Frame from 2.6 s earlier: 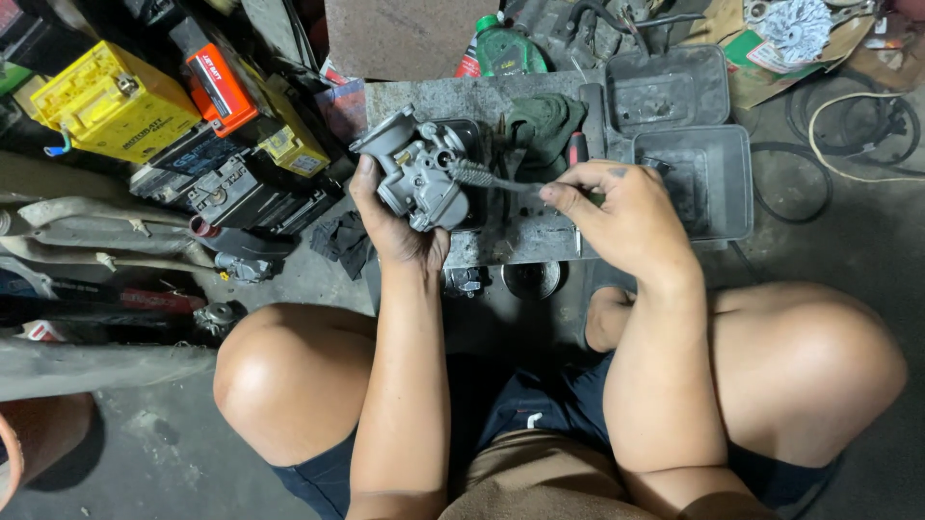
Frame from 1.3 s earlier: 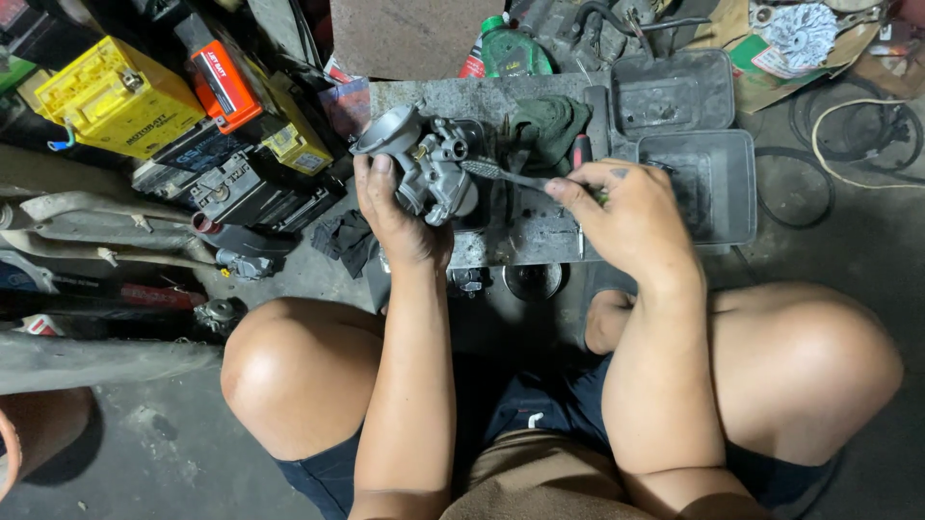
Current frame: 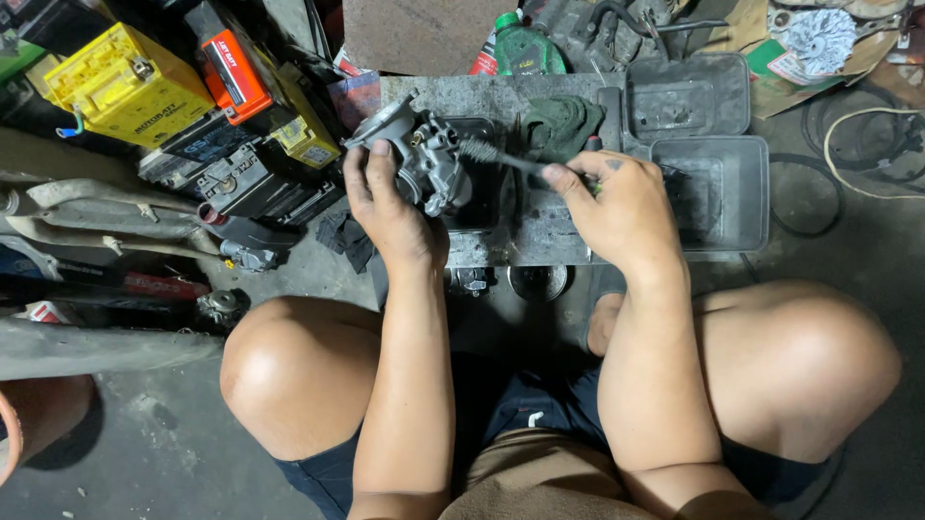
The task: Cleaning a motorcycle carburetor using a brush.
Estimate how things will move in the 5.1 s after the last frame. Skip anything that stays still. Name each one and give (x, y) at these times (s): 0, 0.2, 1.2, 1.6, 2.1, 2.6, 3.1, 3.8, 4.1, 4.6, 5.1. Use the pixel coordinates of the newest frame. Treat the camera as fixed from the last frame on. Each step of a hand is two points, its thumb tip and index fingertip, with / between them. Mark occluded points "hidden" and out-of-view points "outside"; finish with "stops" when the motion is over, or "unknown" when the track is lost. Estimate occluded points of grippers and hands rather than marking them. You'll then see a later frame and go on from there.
silver motorcycle carburetor: (415, 156) (402, 150) (449, 159) (405, 161) (413, 163) (463, 188) (464, 188) (464, 178) (463, 179) (454, 173) (440, 165)
gray toothbrush with green grip: (532, 168) (545, 155) (517, 169) (510, 147) (494, 179) (510, 174) (530, 158) (539, 164) (521, 173) (524, 169) (528, 183)
left hand: (380, 144)/(366, 140) (413, 141)/(342, 117) (485, 168)/(404, 110) (345, 148)/(372, 127) (346, 139)/(376, 128) (398, 133)/(440, 132) (400, 129)/(459, 134) (406, 140)/(427, 143) (416, 138)/(425, 140) (408, 140)/(411, 131) (391, 148)/(387, 129)
right hand: (551, 166)/(557, 182) (565, 167)/(569, 183) (520, 175)/(533, 179) (520, 156)/(518, 163) (519, 183)/(523, 183) (528, 174)/(535, 174) (549, 156)/(547, 160) (550, 164)/(552, 168) (544, 169)/(541, 174) (550, 169)/(539, 182) (558, 186)/(549, 194)

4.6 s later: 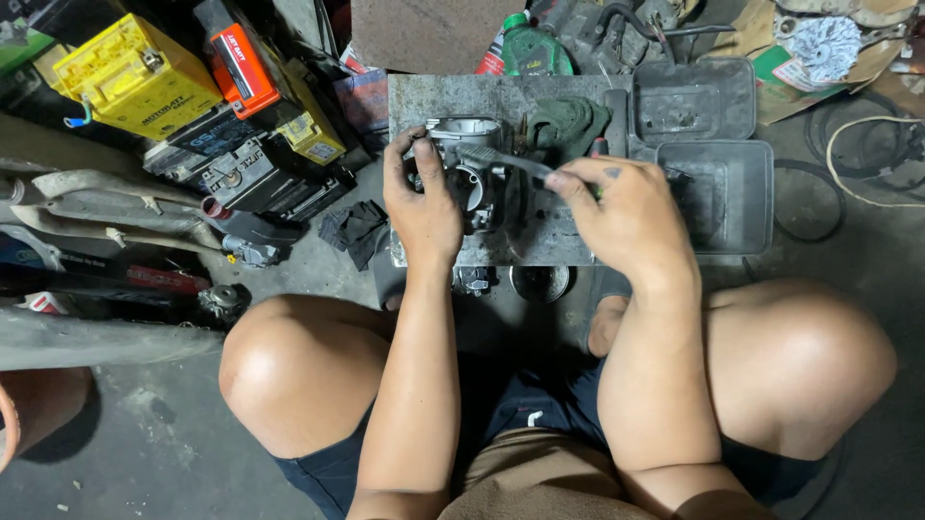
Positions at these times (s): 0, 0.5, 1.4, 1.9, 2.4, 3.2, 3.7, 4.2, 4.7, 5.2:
silver motorcycle carburetor: (462, 170) (449, 162) (440, 160) (486, 165) (499, 162) (491, 189) (486, 175) (434, 153) (432, 153) (439, 165)
gray toothbrush with green grip: (532, 168) (536, 182) (542, 173) (544, 130) (561, 151) (603, 183) (605, 116) (526, 172) (521, 170) (525, 134)
left hand: (418, 136)/(420, 128) (401, 144)/(396, 125) (387, 163)/(383, 130) (442, 164)/(441, 124) (456, 179)/(459, 122) (407, 136)/(485, 122) (423, 144)/(496, 138) (361, 140)/(419, 121) (364, 140)/(402, 117) (345, 116)/(429, 101)
right hand: (558, 168)/(546, 181) (566, 186)/(557, 193) (573, 176)/(571, 186) (496, 199)/(530, 139) (520, 185)/(548, 154) (515, 209)/(536, 168) (525, 192)/(576, 114) (531, 198)/(525, 192) (521, 212)/(521, 182) (543, 143)/(536, 146)

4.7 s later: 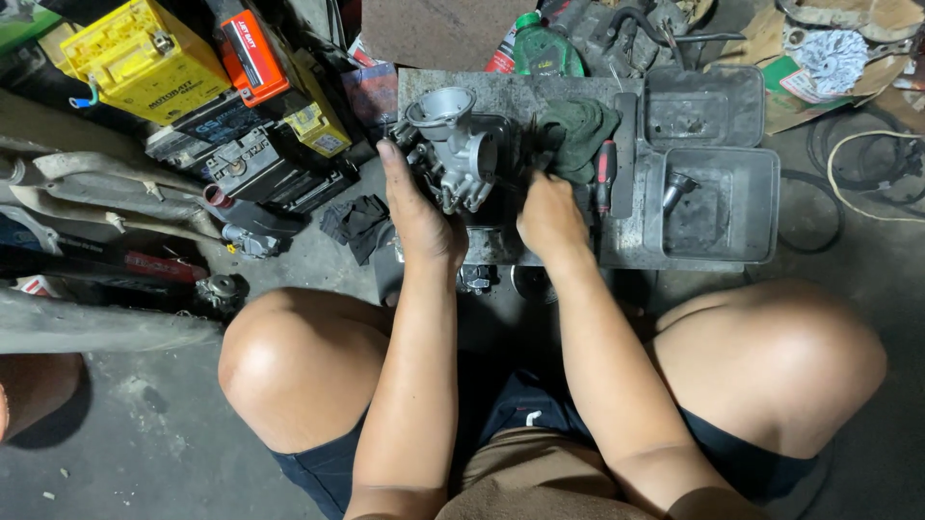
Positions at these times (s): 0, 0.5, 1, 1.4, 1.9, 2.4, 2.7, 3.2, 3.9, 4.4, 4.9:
silver motorcycle carburetor: (448, 149) (455, 161) (483, 165) (479, 162) (467, 155) (469, 160) (466, 154) (458, 153) (468, 158) (446, 150) (430, 146)
gray toothbrush with green grip: (530, 170) (541, 133) (557, 145) (552, 160) (549, 158) (556, 162) (555, 163) (532, 184) (537, 180) (535, 169) (535, 184)
left hand: (382, 132)/(418, 112) (366, 107)/(447, 96) (404, 103)/(457, 111) (426, 121)/(451, 117) (412, 138)/(437, 140) (412, 140)/(426, 130) (417, 142)/(428, 140) (410, 147)/(423, 142) (429, 138)/(433, 148) (418, 140)/(405, 145) (384, 151)/(391, 151)
right hand: (529, 212)/(530, 182) (559, 143)/(551, 146) (578, 149)/(580, 148) (576, 160)/(578, 158) (578, 156)/(576, 156) (581, 163)/(581, 166) (586, 164)/(583, 162) (558, 187)/(556, 183) (554, 181)/(553, 178) (558, 172)/(553, 169) (562, 185)/(561, 181)

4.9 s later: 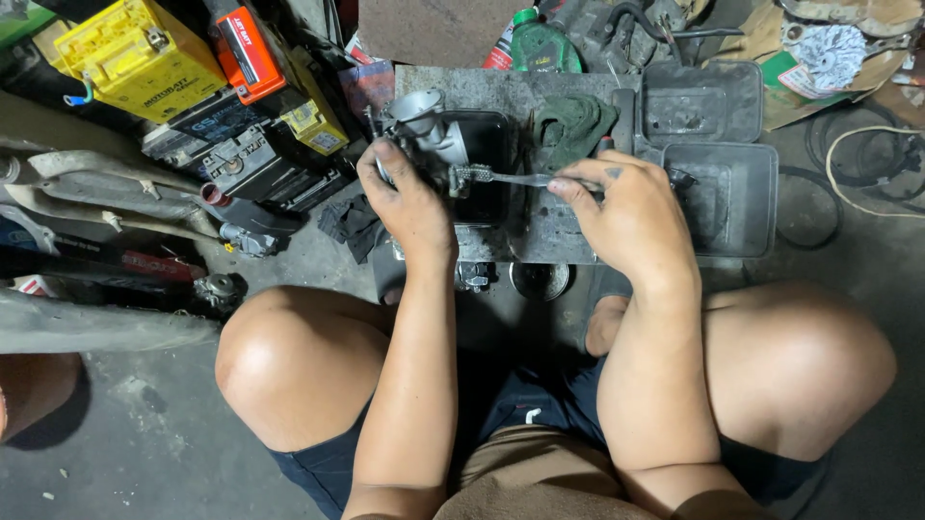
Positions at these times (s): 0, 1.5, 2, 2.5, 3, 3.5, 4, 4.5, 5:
silver motorcycle carburetor: (425, 142) (415, 154) (396, 153) (400, 153) (406, 156) (426, 157) (432, 159) (459, 161) (458, 163)
gray toothbrush with green grip: (530, 179) (527, 193) (535, 181) (517, 183) (521, 204) (500, 189) (490, 188) (501, 196) (510, 196)
left hand: (379, 147)/(387, 148) (361, 205)/(375, 147) (355, 184)/(352, 126) (351, 201)/(359, 136) (353, 204)/(377, 140) (350, 202)/(361, 130) (354, 202)/(361, 123) (365, 198)/(375, 118) (361, 192)/(384, 118)
right hand: (557, 180)/(557, 176) (561, 190)/(554, 190) (566, 184)/(556, 178) (549, 184)/(541, 181) (553, 197)/(540, 199) (529, 193)/(521, 190) (532, 193)/(522, 199) (535, 197)/(526, 198) (545, 194)/(539, 199)

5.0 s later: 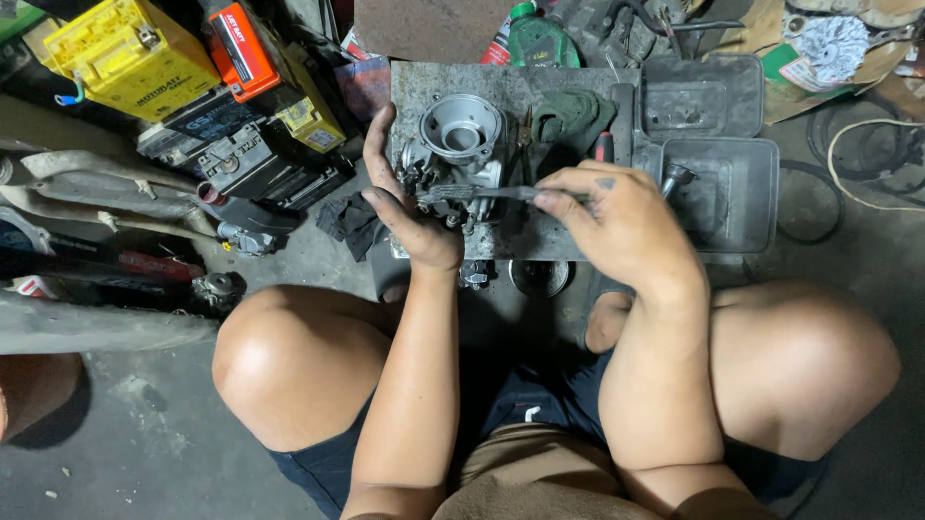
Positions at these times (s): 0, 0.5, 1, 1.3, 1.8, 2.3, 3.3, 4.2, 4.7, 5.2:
silver motorcycle carburetor: (454, 159) (462, 161) (452, 158) (439, 157) (432, 154) (430, 157) (417, 156) (423, 150) (464, 138) (496, 161)
gray toothbrush with green grip: (507, 192) (508, 188) (511, 183) (514, 195) (516, 198) (514, 206) (523, 205) (526, 166) (470, 163) (572, 113)
left hand: (356, 190)/(378, 113) (367, 188)/(397, 112) (354, 189)/(385, 115) (347, 189)/(381, 117) (345, 191)/(378, 122) (336, 200)/(366, 129) (332, 198)/(359, 129) (357, 171)/(378, 128) (412, 155)/(397, 145) (427, 120)/(473, 111)
right hand: (542, 190)/(536, 195) (549, 188)/(541, 188) (548, 184)/(539, 190) (549, 194)/(541, 197) (549, 197)/(544, 195) (553, 200)/(540, 204) (552, 201)/(541, 205) (561, 173)/(551, 177) (488, 178)/(494, 170) (559, 158)/(549, 162)

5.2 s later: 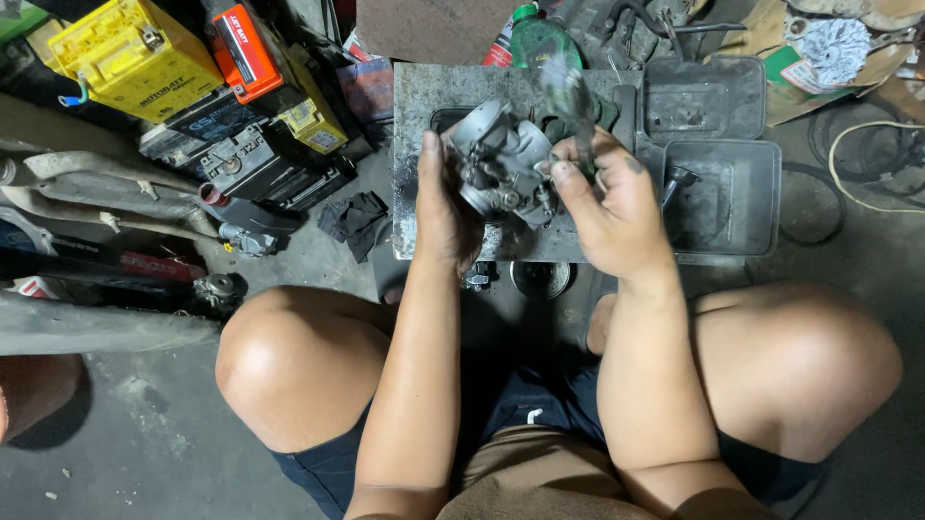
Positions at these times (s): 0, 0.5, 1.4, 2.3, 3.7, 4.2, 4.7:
silver motorcycle carburetor: (500, 163) (461, 160) (406, 160) (407, 162) (386, 168) stops
gray toothbrush with green grip: (577, 116) (572, 91) (514, 166) (526, 152) (525, 167) (535, 162) (537, 161)
left hand: (431, 123)/(476, 113) (392, 134)/(440, 110) (338, 169)/(374, 131) (334, 177)/(368, 136) (324, 188)/(342, 142) stops
right hand: (563, 161)/(553, 165) (590, 136)/(568, 126) (528, 167)/(540, 172) (560, 151)/(560, 182) (559, 165)/(563, 181) (569, 162)/(575, 178) (567, 159)/(573, 173)

